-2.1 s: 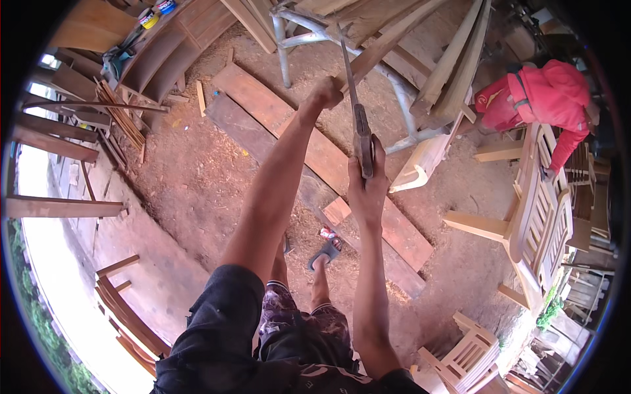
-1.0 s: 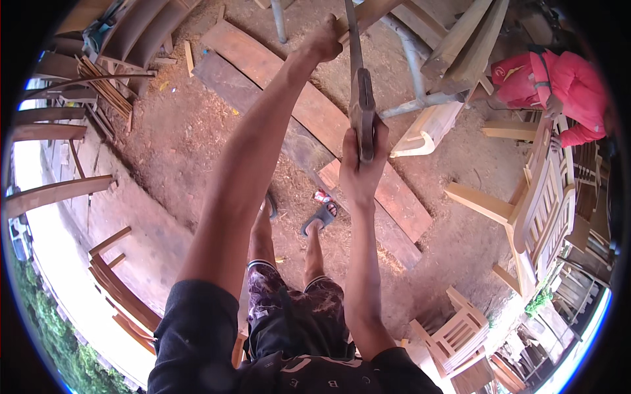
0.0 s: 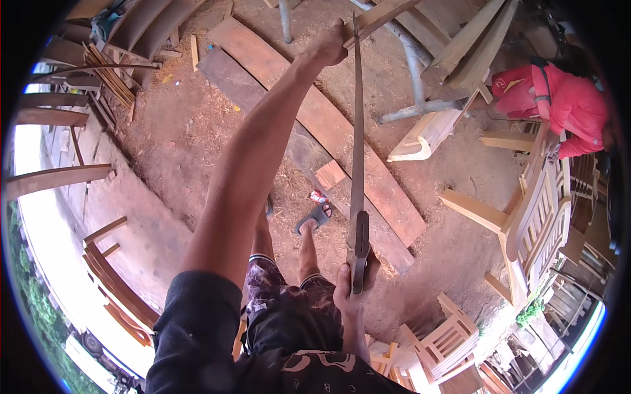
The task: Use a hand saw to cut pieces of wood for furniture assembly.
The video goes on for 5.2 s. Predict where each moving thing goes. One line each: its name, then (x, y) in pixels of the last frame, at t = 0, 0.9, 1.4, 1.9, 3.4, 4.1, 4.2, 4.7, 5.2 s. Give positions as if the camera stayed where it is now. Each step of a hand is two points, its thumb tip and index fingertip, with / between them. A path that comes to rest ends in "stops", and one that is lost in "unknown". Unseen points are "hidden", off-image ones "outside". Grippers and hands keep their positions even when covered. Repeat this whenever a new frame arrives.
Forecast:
hand saw: (358, 187) (356, 51) (350, 127) (358, 178) (352, 31) (362, 63) (354, 30) (360, 49) (352, 107)
long light wooden plank: (381, 14) (376, 14) (374, 13) (379, 11) outside (400, 5) outside (388, 9) (380, 9)
left hand: (341, 48)/(338, 30) (337, 46)/(334, 26) (333, 49)/(330, 29) (339, 48)/(337, 28) (331, 49)/(329, 35) (335, 46)/(330, 36) (328, 42)/(324, 33) (337, 43)/(330, 32) (332, 45)/(325, 33)
right hand: (343, 261)/(366, 242) (352, 84)/(367, 72) (341, 193)/(362, 176) (343, 257)/(365, 238) (349, 78)/(363, 68) (352, 108)/(368, 96) (348, 75)/(362, 65) (350, 87)/(365, 79) (342, 162)/(359, 145)

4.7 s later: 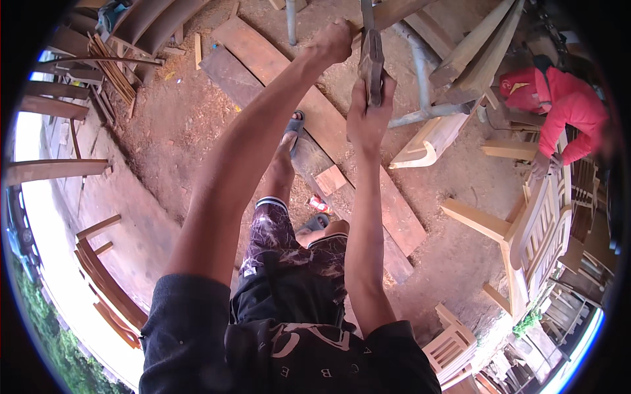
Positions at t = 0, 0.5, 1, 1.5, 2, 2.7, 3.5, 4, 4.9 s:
hand saw: (371, 44) (361, 104) (357, 155) (358, 173) (356, 146) (363, 172) (399, 60) (424, 88) (368, 131)
long light wooden plank: (396, 10) (389, 10) (389, 9) (383, 7) (389, 6) (396, 6) outside outside (385, 12)
left hand: (345, 43)/(338, 31) (339, 44)/(333, 32) (338, 43)/(333, 31) (334, 42)/(331, 31) (334, 44)/(334, 31) (333, 44)/(334, 33) (339, 34)/(335, 46) (363, 45)/(351, 52) (352, 22)/(327, 18)
right hand: (360, 82)/(375, 75) (349, 161)/(367, 144) (347, 212)/(367, 197) (347, 241)/(368, 220) (349, 210)/(367, 192) (350, 236)/(369, 215) (367, 152)/(367, 155) (374, 185)/(367, 186) (364, 211)/(386, 185)

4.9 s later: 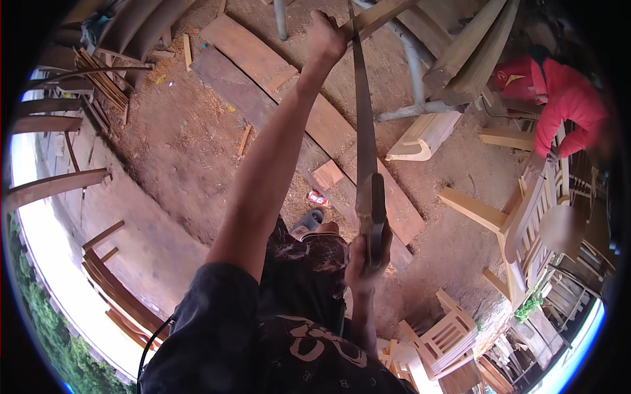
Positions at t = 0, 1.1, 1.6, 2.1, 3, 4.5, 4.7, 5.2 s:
hand saw: (366, 148) (358, 145) (360, 190) (349, 158) (369, 50) (361, 187) (370, 51) (369, 56)
long light wooden plank: (385, 12) (377, 16) (383, 18) (372, 9) (400, 6) outside outside outside
right hand: (360, 227)/(382, 201) (352, 212)/(372, 191) (346, 263)/(366, 242) (343, 224)/(361, 201) (362, 103)/(375, 92) (353, 246)/(373, 225) (364, 111)/(372, 100) (363, 122)/(375, 109)

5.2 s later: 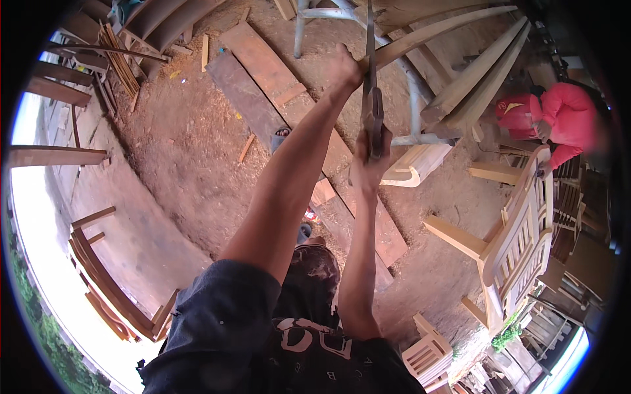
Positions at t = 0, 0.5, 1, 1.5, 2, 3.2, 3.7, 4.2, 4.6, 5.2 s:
hand saw: (372, 91) (357, 138) (354, 236) (353, 205) (326, 197) (379, 177) (362, 180) (357, 198) (364, 154) (357, 141)
long light wooden plank: (426, 34) (413, 38) (404, 45) (404, 28) (398, 28) (385, 51) (381, 53) (375, 55) (373, 52) (382, 50)
left hand: (358, 59)/(342, 55) (357, 57)/(337, 49) (351, 58)/(333, 53) (365, 87)/(359, 71) (359, 79)/(359, 74) (345, 54)/(338, 62) (342, 48)/(334, 54) (345, 51)/(335, 51) (346, 51)/(334, 45) (346, 51)/(338, 52)
right hand: (361, 146)/(372, 136) (345, 195)/(354, 185) (343, 301)/(355, 287) (354, 245)/(355, 245) (329, 228)/(340, 223) (358, 258)/(371, 247) (354, 254)/(370, 237) (345, 269)/(366, 253) (357, 215)/(375, 196) (351, 193)/(365, 176)

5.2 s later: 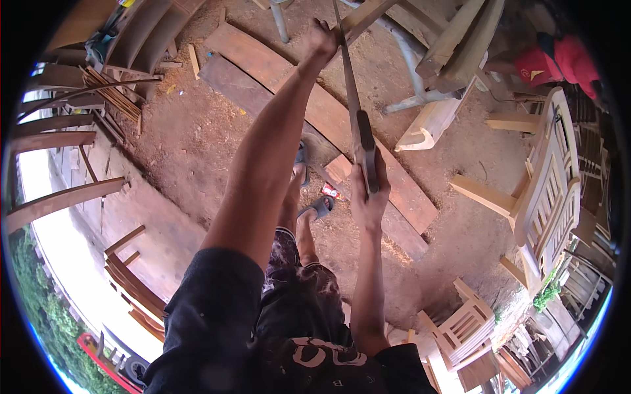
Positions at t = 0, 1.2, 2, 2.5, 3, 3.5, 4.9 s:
hand saw: (356, 113) (353, 179) (362, 63) (361, 80) (355, 109) (353, 157) (393, 141)
long light wooden plank: (367, 14) (369, 16) (389, 9) (388, 8) (378, 13) (377, 7) outside
left hand: (329, 23)/(322, 26) (330, 25)/(323, 27) (342, 25)/(328, 25) (335, 23)/(328, 25) (334, 26)/(323, 25) (331, 28)/(323, 30) (341, 40)/(328, 43)
right hand: (358, 168)/(372, 148) (348, 236)/(363, 216) (352, 119)/(371, 100) (351, 133)/(365, 116) (349, 167)/(364, 149) (348, 214)/(366, 193) (402, 180)/(406, 182)

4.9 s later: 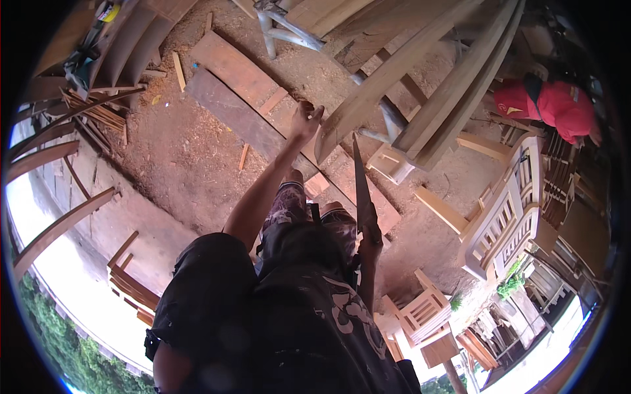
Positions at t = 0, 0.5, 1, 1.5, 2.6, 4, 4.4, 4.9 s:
hand saw: (364, 197) (367, 198) (409, 220) (470, 183) outside outside stops
long light wooden plank: (392, 71) (447, 42) (455, 59) (455, 59) (431, 43) (413, 74) (401, 68) (402, 69)
left hand: (333, 114)/(321, 107) (331, 133)/(335, 108) (323, 127)/(319, 125) (412, 174)/(412, 176) outside (350, 119)/(347, 126) (343, 110)/(339, 117) (343, 110)/(339, 114)
right hand: (366, 230)/(370, 228) (360, 217)/(368, 209) (377, 251)/(394, 235) (402, 227)/(438, 205) (317, 140)/(337, 143) (351, 150)/(335, 150) (340, 138)/(323, 141) (338, 146)/(324, 145)

